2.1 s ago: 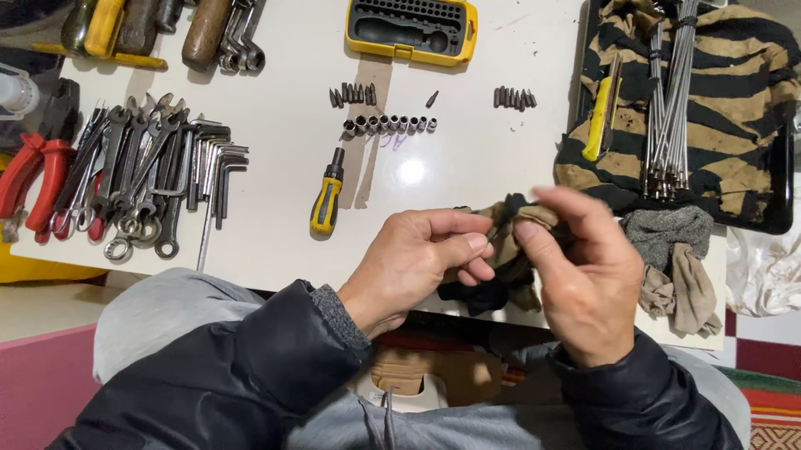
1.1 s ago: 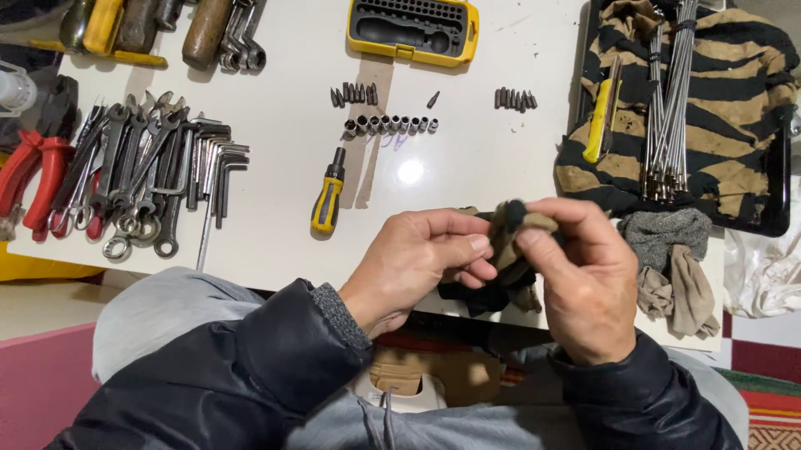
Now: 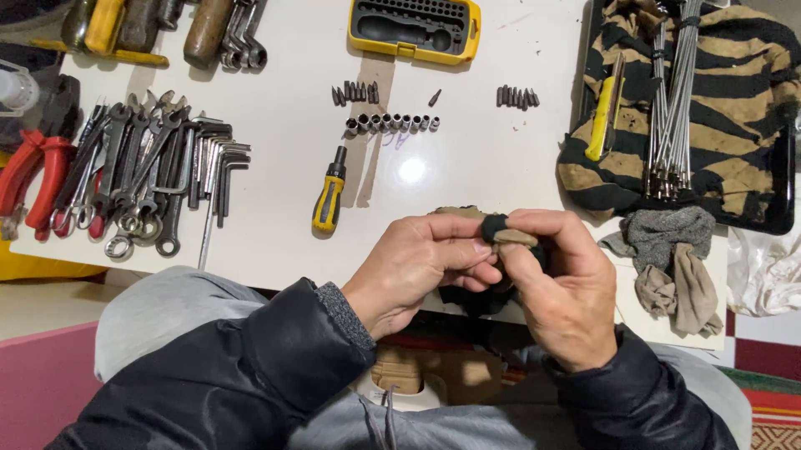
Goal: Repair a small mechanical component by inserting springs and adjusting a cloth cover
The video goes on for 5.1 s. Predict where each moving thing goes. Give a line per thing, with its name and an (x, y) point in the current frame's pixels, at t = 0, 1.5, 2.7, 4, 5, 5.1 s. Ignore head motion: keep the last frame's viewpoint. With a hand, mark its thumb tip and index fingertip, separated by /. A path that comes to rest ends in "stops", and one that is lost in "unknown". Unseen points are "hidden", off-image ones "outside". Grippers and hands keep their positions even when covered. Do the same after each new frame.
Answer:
black and tan striped rag: (499, 259) (501, 264) (511, 259) (516, 255) (510, 266) (508, 268)
right hand: (511, 244)/(512, 222) (508, 245)/(507, 224) (527, 237)/(530, 210) (535, 224)/(537, 204) (515, 243)/(515, 216) (513, 246)/(508, 226)

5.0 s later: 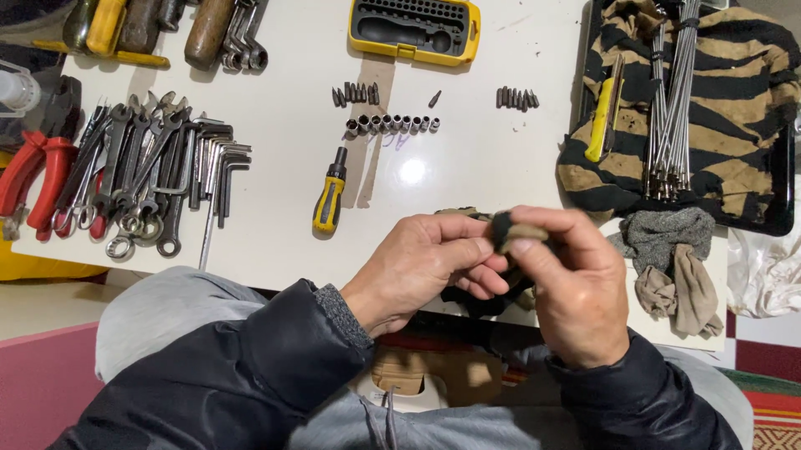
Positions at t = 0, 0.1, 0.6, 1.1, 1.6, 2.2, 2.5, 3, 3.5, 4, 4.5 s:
left hand: (490, 245)/(505, 244) (491, 249)/(506, 252) (492, 248)/(504, 247) (494, 254)/(510, 247) (494, 248)/(509, 245) (497, 252)/(503, 255) (495, 249)/(507, 245) (493, 251)/(507, 250) (495, 254)/(502, 250) (502, 259)/(509, 251) (502, 261)/(509, 259)

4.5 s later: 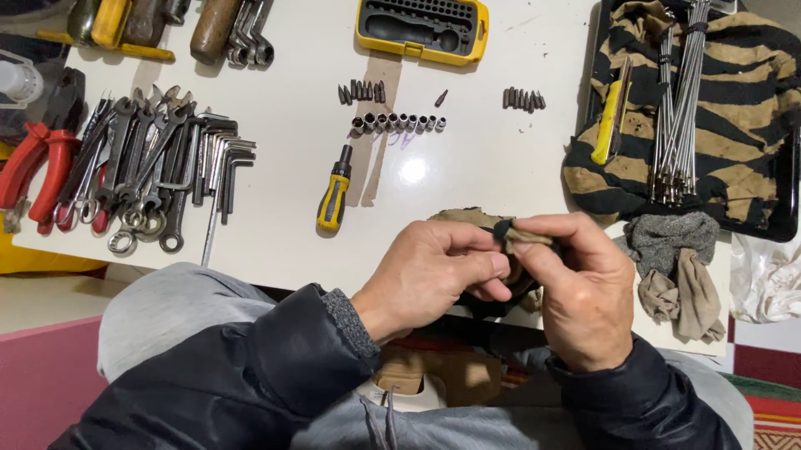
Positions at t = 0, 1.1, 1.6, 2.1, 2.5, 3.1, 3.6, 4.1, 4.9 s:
black and tan striped rag: (514, 269) (504, 261) (496, 266) (493, 272) (492, 271) (492, 271) (496, 276) (500, 263) (498, 273)
left hand: (507, 263)/(514, 262) (485, 230)/(492, 236) (482, 237)/(484, 233) (489, 242)/(491, 249) (484, 248)/(483, 251) (491, 254)/(485, 270) (494, 256)/(487, 269) (481, 235)/(477, 249) (490, 256)/(485, 276)
right hand: (520, 245)/(519, 228) (529, 235)/(521, 215) (513, 246)/(511, 220) (511, 255)/(516, 238) (509, 264)/(508, 251) (513, 269)/(510, 258) (515, 265)/(515, 255) (537, 234)/(535, 213) (512, 262)/(508, 253)

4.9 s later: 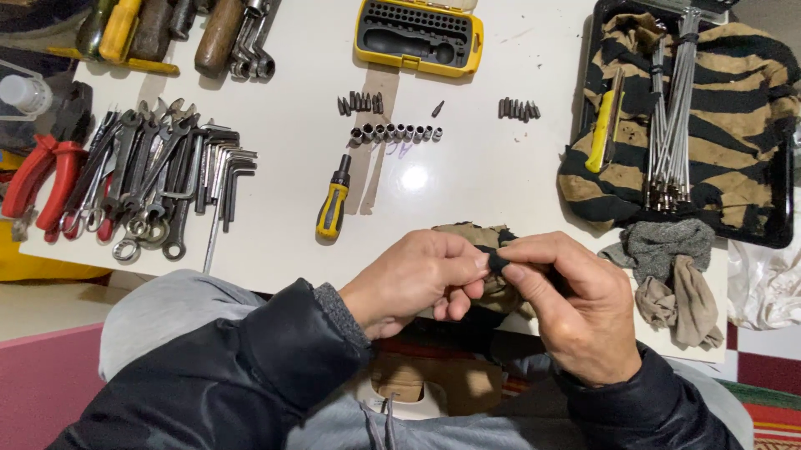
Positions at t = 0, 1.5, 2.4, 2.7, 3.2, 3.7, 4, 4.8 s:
left hand: (488, 261)/(483, 281) (487, 241)/(486, 261) (490, 252)/(484, 269) (492, 249)/(489, 265) (488, 257)/(479, 264) (489, 238)/(483, 257) (490, 249)/(489, 258) (481, 253)/(483, 255)
right hand: (509, 267)/(505, 258) (520, 244)/(512, 237) (508, 255)/(503, 237) (534, 230)/(530, 214) (507, 254)/(500, 257) (546, 233)/(542, 218) (514, 249)/(508, 236) (507, 251)/(497, 254)

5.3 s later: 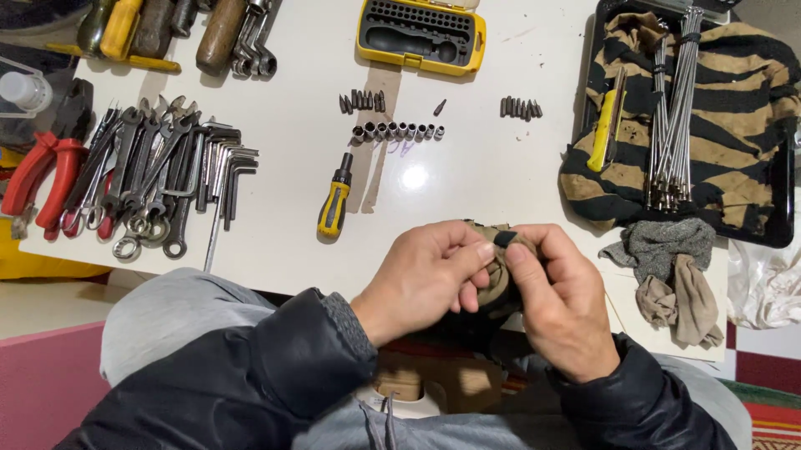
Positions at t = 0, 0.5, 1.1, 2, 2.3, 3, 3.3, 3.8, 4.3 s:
left hand: (492, 247)/(491, 266) (484, 252)/(482, 269) (492, 249)/(490, 242) (484, 251)/(475, 269) (486, 256)/(476, 273) (489, 243)/(484, 259) (486, 241)/(478, 261) (486, 238)/(483, 254) (484, 237)/(479, 254)
right hand: (513, 250)/(505, 248) (507, 264)/(497, 246) (510, 255)/(495, 247) (504, 259)/(493, 259) (508, 262)/(504, 253) (507, 248)/(495, 252) (507, 255)/(496, 244) (523, 240)/(511, 220) (521, 242)/(524, 221)

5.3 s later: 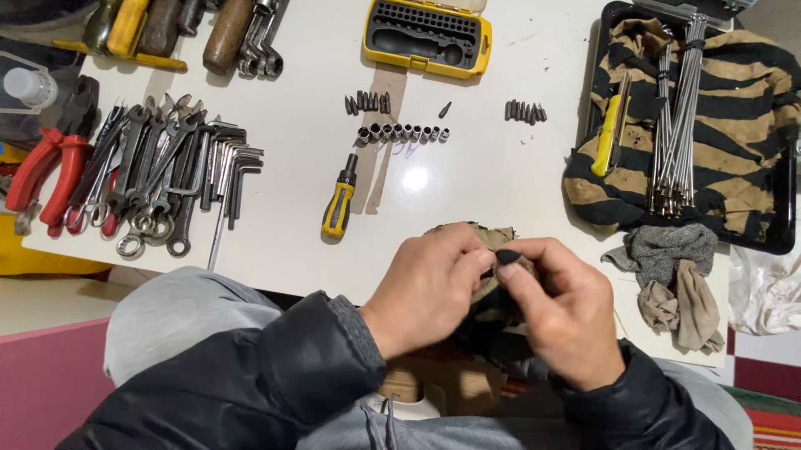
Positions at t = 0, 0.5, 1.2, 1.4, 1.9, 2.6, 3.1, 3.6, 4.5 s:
black and tan striped rag: (492, 283) (491, 283) (506, 275) (500, 279) (505, 277) (506, 268) (497, 279) (498, 283) (500, 292)
left hand: (487, 257)/(478, 274) (490, 251)/(479, 272) (488, 238)/(484, 254) (492, 239)/(487, 259) (492, 249)/(500, 263) (474, 222)/(491, 232) (481, 226)/(481, 230) (483, 244)/(497, 225) (492, 260)/(504, 252)
right hand: (508, 268)/(504, 258) (517, 271)/(508, 254) (535, 245)/(533, 227) (518, 257)/(511, 237) (530, 251)/(525, 230) (534, 242)/(541, 218) (508, 256)/(505, 238) (519, 251)/(521, 229) (516, 243)/(510, 239)

